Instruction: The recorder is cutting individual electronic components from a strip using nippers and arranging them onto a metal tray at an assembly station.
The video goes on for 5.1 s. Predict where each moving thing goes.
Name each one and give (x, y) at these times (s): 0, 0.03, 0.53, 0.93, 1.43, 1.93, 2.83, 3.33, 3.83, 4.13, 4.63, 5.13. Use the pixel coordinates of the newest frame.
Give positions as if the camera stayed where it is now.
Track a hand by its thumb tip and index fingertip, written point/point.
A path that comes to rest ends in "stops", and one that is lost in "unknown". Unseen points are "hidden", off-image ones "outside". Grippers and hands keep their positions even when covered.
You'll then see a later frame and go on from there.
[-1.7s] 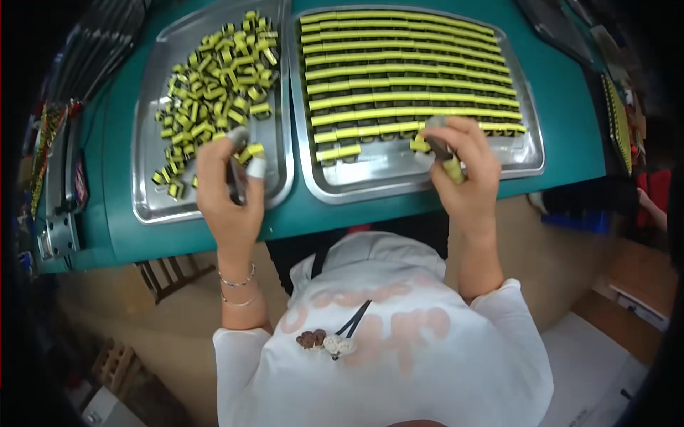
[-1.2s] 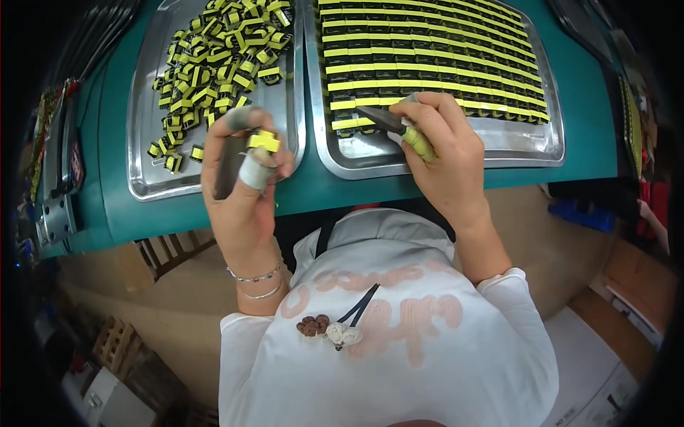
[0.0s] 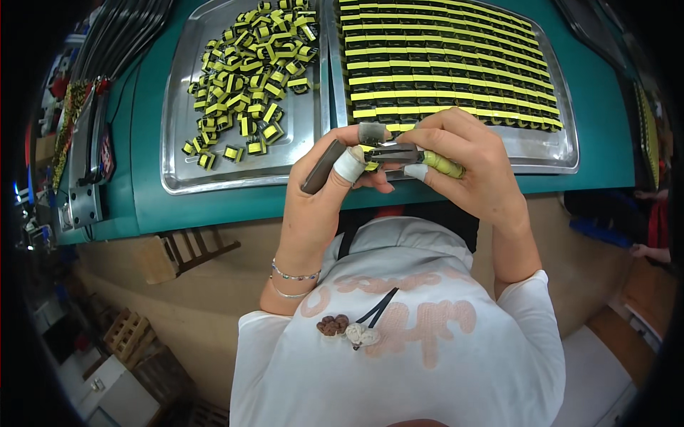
needle-nose pliers with yellow-wrapped handle: (421, 157) (422, 157) (432, 153) (425, 160) (422, 158) (426, 139) (400, 137) (378, 173) (389, 185) (395, 181) (452, 182) (432, 185)
dark square metal plate: (323, 167) (324, 167) (320, 161) (325, 173) (323, 170) (346, 128) (314, 135) (296, 191) (320, 206) (323, 197) (295, 189) (336, 183)
small yellow-and-black transformer: (369, 157) (370, 157) (369, 146) (367, 149) (364, 141) (389, 118) (352, 120) (323, 168) (346, 185) (352, 178) (322, 167) (374, 162)
left hand: (353, 151)/(372, 131) (357, 152)/(374, 133) (359, 148)/(367, 126) (373, 162)/(358, 132) (370, 158)/(350, 133) (383, 126)/(372, 94) (352, 122)/(342, 98) (331, 181)/(316, 142) (350, 197)/(338, 163) (354, 187)/(343, 155) (325, 174)/(316, 143) (368, 169)/(379, 137)
right hand: (433, 167)/(413, 137) (433, 167)/(414, 138) (430, 168)/(422, 140) (424, 173)/(420, 146) (425, 171)/(423, 143) (432, 153)/(440, 138) (406, 149)/(417, 133) (389, 185)/(401, 169) (399, 196)/(410, 181) (408, 193)/(420, 180) (434, 203)/(434, 174) (435, 201)/(430, 171)

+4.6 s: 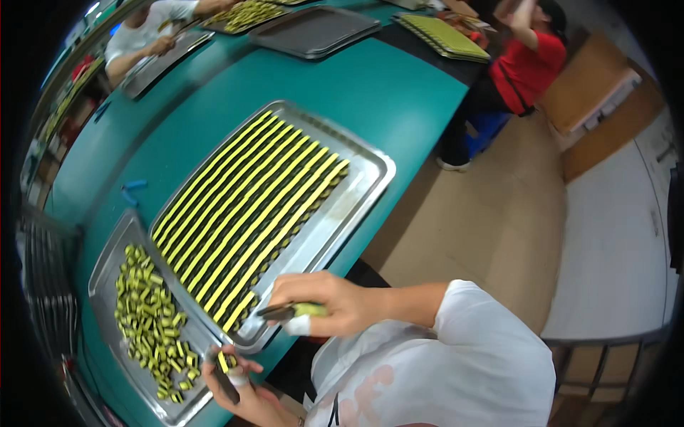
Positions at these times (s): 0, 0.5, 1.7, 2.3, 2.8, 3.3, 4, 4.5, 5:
needle-nose pliers with yellow-wrapped handle: (291, 311) (291, 318) (298, 314) (285, 318) (284, 341) (287, 343) (257, 362) (253, 352) (276, 345)
dark square metal plate: (224, 383) (239, 365) (249, 374) (227, 387) (236, 374) (242, 372) (235, 365) (242, 372) (246, 362)
small yellow-and-black transformer: (224, 362) (245, 338) (257, 347) (275, 339) (258, 355) (263, 354) (257, 358) (254, 361) (257, 355)
left hand: (230, 364)/(214, 347) (241, 348)/(238, 318) (256, 356)/(240, 327) (220, 375)/(217, 339) (199, 404)/(195, 321) (204, 404)/(196, 321) (212, 392)/(200, 333) (211, 389)/(201, 333) (226, 372)/(213, 326)
right hand: (292, 335)/(275, 319) (305, 323)/(279, 313) (297, 333)/(275, 317) (278, 347)/(262, 331) (276, 354)/(252, 348) (288, 350)/(254, 348) (269, 367)/(253, 359) (271, 363)/(256, 350) (280, 353)/(260, 342)

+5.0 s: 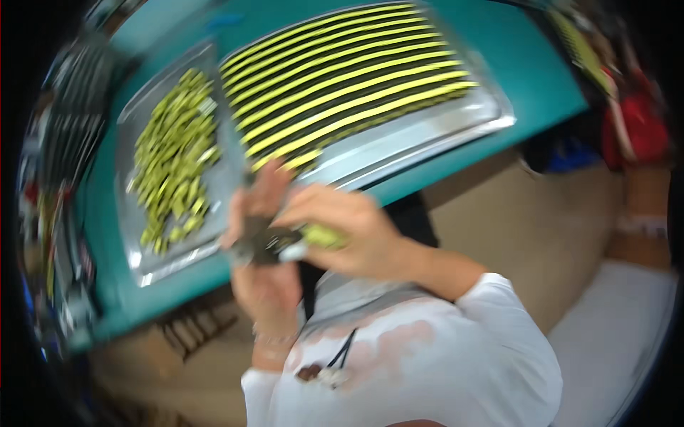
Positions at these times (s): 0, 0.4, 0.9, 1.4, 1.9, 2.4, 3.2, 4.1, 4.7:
needle-nose pliers with yellow-wrapped handle: (302, 234) (313, 231) (319, 234) (318, 233) (320, 241) (318, 238) (309, 243) (324, 283) (334, 147)
dark square metal plate: (259, 239) (248, 243) (249, 253) (257, 254) (258, 253) (259, 253) (264, 240) (242, 258) (166, 262)
small yellow-and-black transformer: (271, 240) (275, 237) (276, 245) (281, 245) (281, 248) (284, 248) hidden (292, 278) (321, 155)
left hand: (228, 242)/(240, 181) (192, 248)/(240, 165) (198, 263)/(241, 166) (210, 277)/(256, 170) (213, 272)/(248, 169) (226, 299)/(237, 174) (234, 254)/(271, 187) (213, 247)/(246, 212) (173, 256)/(160, 239)
right hand: (301, 246)/(286, 222) (308, 242)/(282, 221) (319, 241)/(283, 230) (319, 243)/(291, 233) (322, 246)/(283, 232) (312, 252)/(281, 234) (320, 253)/(284, 254) (318, 273)/(289, 268) (349, 154)/(329, 136)

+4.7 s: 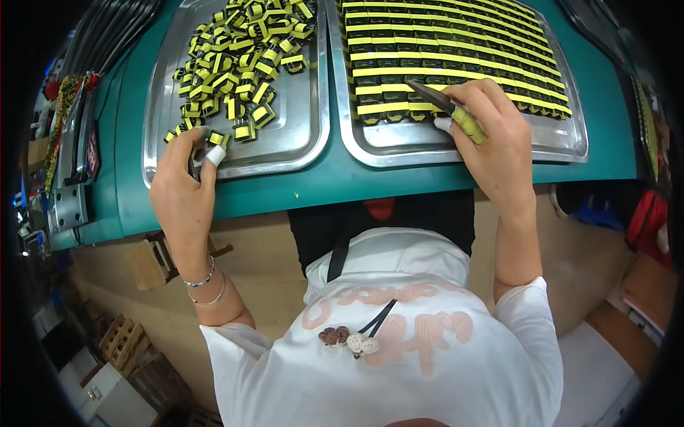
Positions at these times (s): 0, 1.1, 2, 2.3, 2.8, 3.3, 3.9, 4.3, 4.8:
needle-nose pliers with yellow-wrapped handle: (452, 108) (573, 164) (473, 209) (432, 204) (437, 187) (438, 199) (445, 201) (442, 197) (453, 193)
dark square metal plate: (196, 162) (281, 177) (314, 184) (318, 180) (314, 185) (333, 204) (339, 204) (336, 210) (334, 203)
small yellow-and-black transformer: (218, 139) (322, 162) (361, 161) (367, 175) (370, 167) (386, 196) (390, 193) (383, 191) (380, 180)
left hand: (207, 158)/(198, 134) (340, 182)/(320, 127) (357, 182)/(358, 136) (358, 178)/(370, 140) (355, 173)/(373, 133) (380, 199)/(386, 162) (388, 208)/(387, 167) (395, 210)/(368, 163) (394, 201)/(367, 166)
right hand: (461, 122)/(455, 95) (598, 185)/(562, 150) (434, 220)/(440, 179) (436, 212)/(423, 174) (443, 195)/(432, 158) (445, 203)/(435, 171) (445, 211)/(438, 178) (446, 206)/(438, 176) (447, 204)/(446, 177)

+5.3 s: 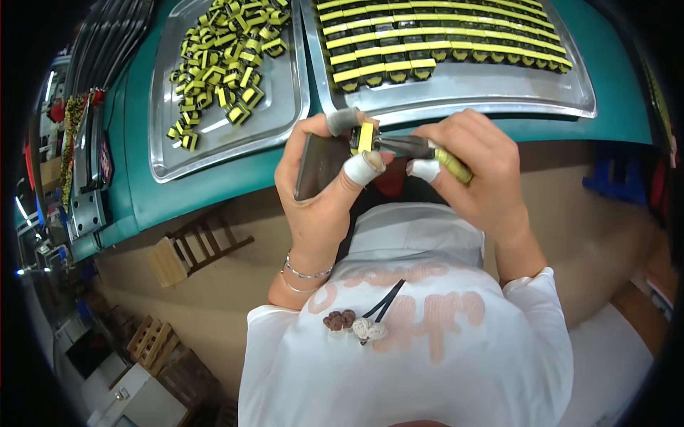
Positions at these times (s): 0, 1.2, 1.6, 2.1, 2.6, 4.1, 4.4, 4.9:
needle-nose pliers with yellow-wrapped handle: (433, 151) (397, 156) (403, 161) (408, 165) (392, 176) (537, 110) (470, 70) (483, 78)
dark square metal plate: (320, 167) (321, 147) (331, 155) (330, 155) (342, 165) (223, 159) (239, 132) (244, 129)
small yellow-and-black transformer: (366, 139) (359, 148) (358, 157) (359, 158) (358, 171) (504, 82) (452, 68) (445, 67)
small yellow-and-black transformer: (237, 113) (237, 113) (237, 113) (237, 113) (237, 113) (237, 113) (243, 110) (252, 107)
left hand: (379, 155)/(351, 119) (222, 148)/(325, 57) (246, 163)/(332, 58) (265, 164)/(336, 62) (284, 186)/(336, 73) (246, 122)/(236, 103) (254, 118)/(247, 93) (266, 114)/(250, 87)
right hand: (428, 162)/(430, 136) (378, 163)/(359, 129) (395, 169)/(360, 138) (397, 175)/(358, 142) (384, 184)/(365, 157) (510, 109)/(511, 70) (469, 81)/(463, 52) (467, 82)/(471, 56)

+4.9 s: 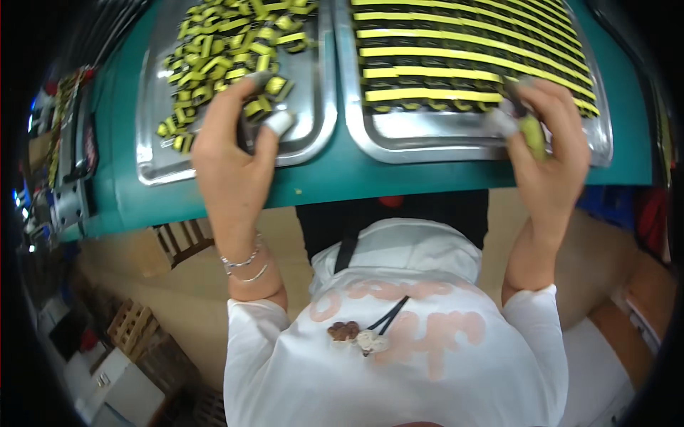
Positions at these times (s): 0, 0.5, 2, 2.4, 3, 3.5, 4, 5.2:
needle-nose pliers with yellow-wrapped handle: (525, 120) (464, 222) (478, 178) (472, 193) (471, 191) (466, 193) (467, 191) (490, 180)
dark square metal plate: (245, 133) (268, 117) (351, 184) (358, 198) (354, 206) (350, 208) (354, 211) (345, 194)
small yellow-and-black transformer: (256, 108) hidden (421, 183) (428, 197) (422, 193) (417, 187) (413, 183) (458, 206)
left hand: (272, 116)/(256, 83) (283, 103)/(269, 70) (412, 180)/(415, 140) (419, 198)/(422, 157) (423, 208)/(406, 162) (418, 199)/(396, 159) (418, 200)/(392, 166) (276, 175)/(349, 123)
right hand: (506, 118)/(519, 94) (436, 229)/(436, 197) (480, 193)/(481, 159) (480, 200)/(476, 176) (473, 204)/(475, 178) (463, 207)/(471, 183) (465, 202)/(474, 183) (474, 199)/(436, 175)

